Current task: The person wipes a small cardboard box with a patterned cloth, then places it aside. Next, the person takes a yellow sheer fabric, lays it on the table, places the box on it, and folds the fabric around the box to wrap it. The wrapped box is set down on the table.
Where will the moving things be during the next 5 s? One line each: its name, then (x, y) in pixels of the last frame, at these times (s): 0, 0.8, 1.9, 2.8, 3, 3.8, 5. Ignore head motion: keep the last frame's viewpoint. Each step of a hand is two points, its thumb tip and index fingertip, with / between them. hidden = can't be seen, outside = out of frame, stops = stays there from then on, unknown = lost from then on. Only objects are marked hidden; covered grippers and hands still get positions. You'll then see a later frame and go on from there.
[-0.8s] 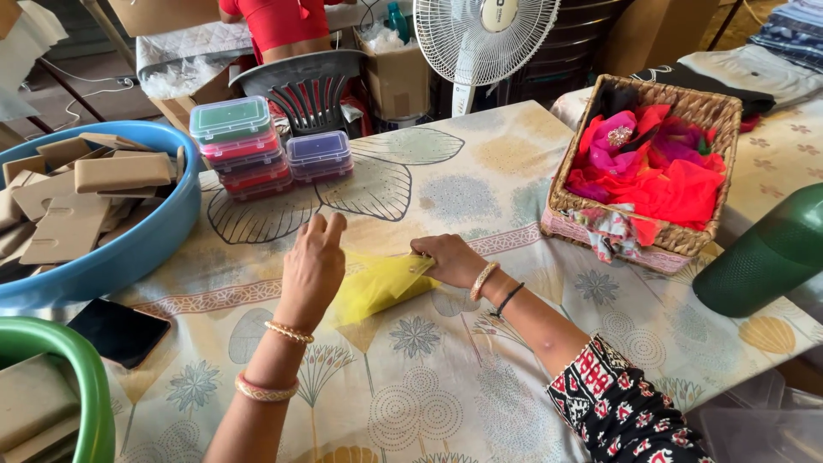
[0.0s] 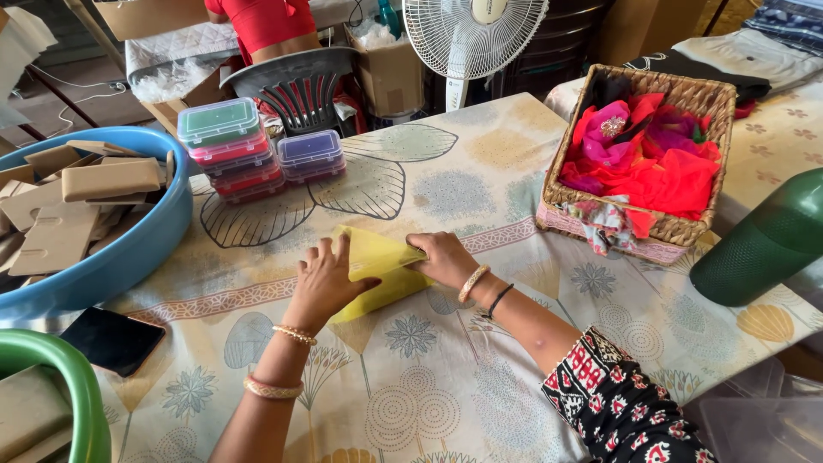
yellow sheer fabric around a small box: (378, 271) (382, 276) (388, 272) (396, 279) stops
left hand: (375, 282)/(343, 239) (352, 255)/(342, 250) (405, 282)/(389, 252) (411, 301)/(389, 261) (411, 299)/(389, 260) stops
right hand: (404, 264)/(418, 251) (405, 255)/(413, 246) (406, 244)/(419, 246) (408, 251)/(400, 226) (412, 284)/(397, 250) (430, 258)/(420, 252) (419, 264)/(416, 259)

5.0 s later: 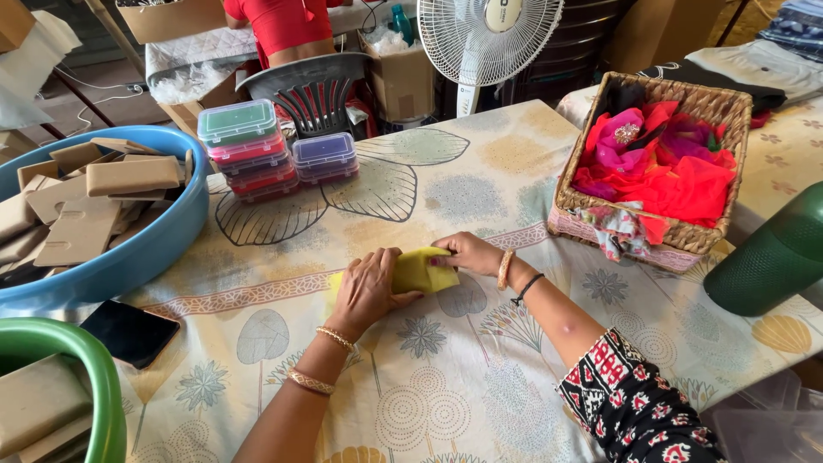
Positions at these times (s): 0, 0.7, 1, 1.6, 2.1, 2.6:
left hand: (420, 294)/(398, 257) (425, 294)/(402, 246) (426, 295)/(408, 243) (428, 296)/(404, 231) (377, 308)/(383, 260) (368, 287)/(372, 281)
right hand: (429, 264)/(425, 260) (416, 254)/(407, 256) (425, 256)/(414, 248) (412, 274)/(414, 258) (415, 271)/(413, 263) (419, 274)/(413, 262)

